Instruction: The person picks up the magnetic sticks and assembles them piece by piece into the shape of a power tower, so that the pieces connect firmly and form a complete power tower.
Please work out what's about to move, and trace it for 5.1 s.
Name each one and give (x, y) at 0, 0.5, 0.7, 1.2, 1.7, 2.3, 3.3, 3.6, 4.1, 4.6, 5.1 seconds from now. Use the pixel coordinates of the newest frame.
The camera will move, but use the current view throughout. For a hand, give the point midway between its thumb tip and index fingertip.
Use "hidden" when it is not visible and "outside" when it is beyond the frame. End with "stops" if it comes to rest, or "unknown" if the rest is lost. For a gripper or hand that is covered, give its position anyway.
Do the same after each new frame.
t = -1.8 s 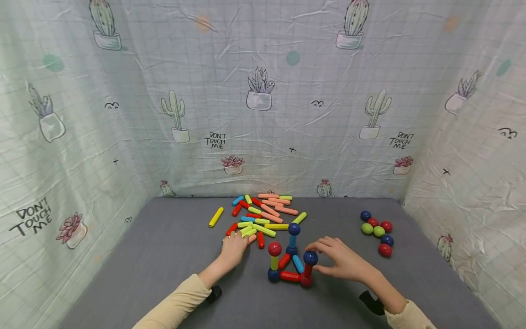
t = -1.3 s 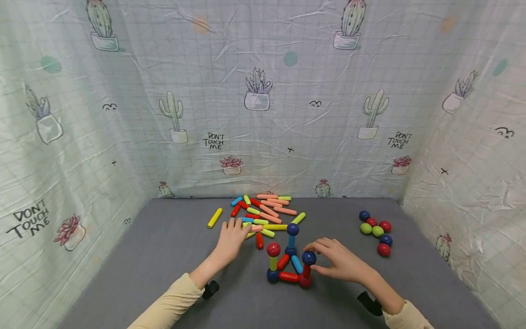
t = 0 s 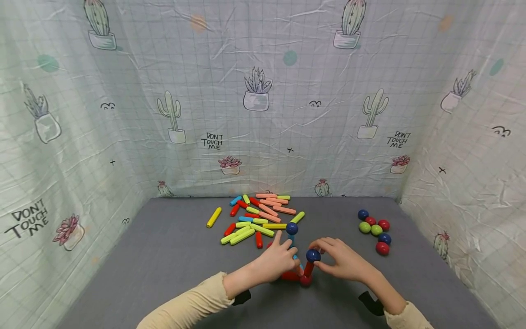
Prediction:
long pink stick: (296, 267) (292, 263) (293, 264) (292, 266) (290, 264) (276, 252) (278, 245) stops
left hand: (291, 265) (285, 256) (289, 255) (286, 260) (267, 269) (262, 253) (281, 262) (272, 263) (279, 263) stops
right hand: (310, 258) (309, 259) (307, 260) (303, 259) (310, 272) (289, 286) (301, 220) (295, 221) (299, 228) (302, 231) (295, 212)

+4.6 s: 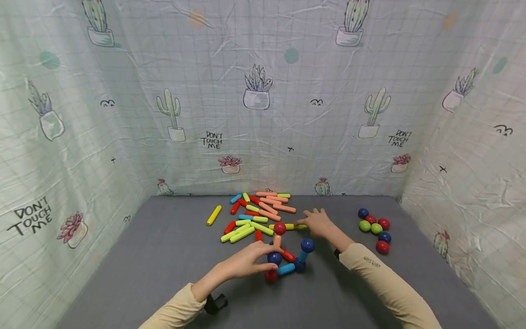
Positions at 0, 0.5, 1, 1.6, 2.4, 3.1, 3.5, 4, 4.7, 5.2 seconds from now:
long lime-green stick: (302, 226) (301, 217) (292, 242) (292, 242) (288, 246) (288, 246) (287, 246) (287, 247) (286, 244) (285, 242)
long yellow stick: (282, 227) (282, 227) (282, 227) hidden hidden (285, 226) (291, 224) (296, 218) (286, 261) (287, 264)
left hand: (279, 262) (279, 261) (280, 260) (281, 236) (278, 233) (277, 259) (276, 261) stops
right hand: (302, 229) (294, 211) (287, 236) (287, 239) (283, 244) (276, 229) (292, 227) (293, 223) (286, 265) (284, 267)

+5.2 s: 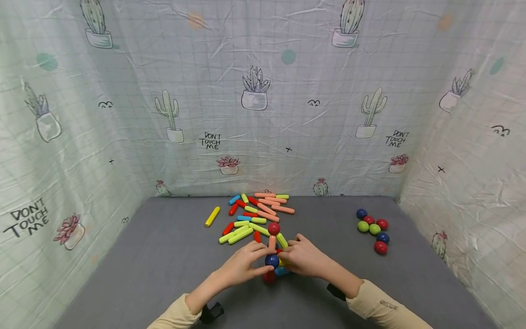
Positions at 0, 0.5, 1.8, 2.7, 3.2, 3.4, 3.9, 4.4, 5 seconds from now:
long yellow stick: (284, 263) (287, 262) (273, 268) (279, 266) (284, 257) stops
short lime-green stick: (258, 220) (258, 220) (263, 222) (292, 223) (303, 211) (307, 206) (282, 241) (283, 248) (284, 248)
short blue stick: (244, 218) (244, 218) (250, 218) (281, 222) (302, 219) stops
left hand: (273, 263) (274, 264) (258, 264) (264, 263) (269, 254) (271, 254) (271, 253) (275, 252) (278, 253)
right hand: (282, 267) (290, 240) (265, 225) (284, 223) (310, 217) (303, 208) (277, 246) (287, 250) (294, 252)

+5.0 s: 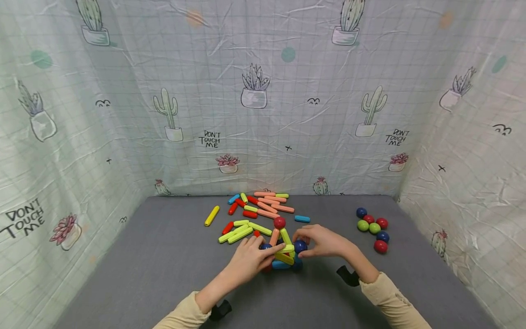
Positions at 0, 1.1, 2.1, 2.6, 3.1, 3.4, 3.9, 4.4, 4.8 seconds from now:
long pink stick: (274, 239) (281, 240) (286, 243) (285, 243) (285, 243) (285, 243) (286, 243) (285, 243) hidden
long lime-green stick: (287, 239) (293, 244) (284, 257) (284, 257) (285, 257) (284, 257) (284, 257) (284, 258) (281, 261)
short lime-green stick: (284, 248) (277, 249) (271, 236) stops
short blue stick: (302, 218) (302, 218) (302, 218) (301, 218) (300, 221) (301, 222) (303, 218) (297, 229) (284, 250)
left hand: (278, 252) (254, 255) (258, 230) (272, 248) (271, 253) stops
right hand: (295, 252) (298, 271) (309, 224) (298, 218) (297, 223) (300, 225) (300, 222) (291, 233) (280, 255)

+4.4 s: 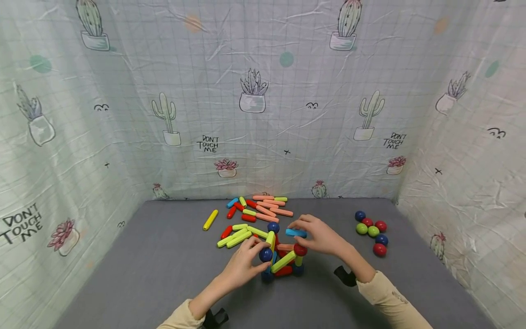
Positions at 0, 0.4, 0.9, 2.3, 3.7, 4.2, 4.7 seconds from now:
short blue stick: (296, 233) (283, 254) (284, 252) stops
short red stick: (256, 243) (256, 243) (256, 243) (256, 243) (255, 216) (293, 244) (291, 240)
left hand: (270, 257) (271, 257) (277, 256) (260, 269) (256, 218) (293, 243) (292, 235)
right hand: (290, 237) (279, 259) (282, 255) (300, 272) (296, 263) stops

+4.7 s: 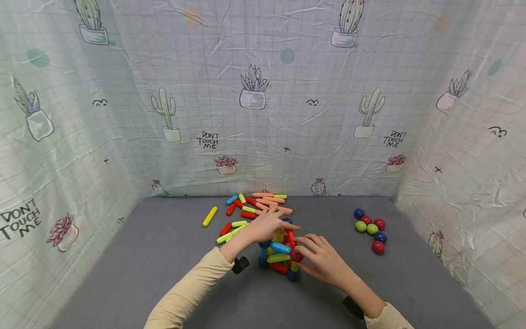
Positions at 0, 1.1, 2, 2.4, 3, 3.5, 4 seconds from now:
short red stick: (225, 228) (225, 228) (229, 224) (227, 228) (263, 223) (264, 228) (264, 228)
left hand: (291, 232) (291, 229) (228, 227) (226, 226) (265, 224) (246, 222) (230, 235)

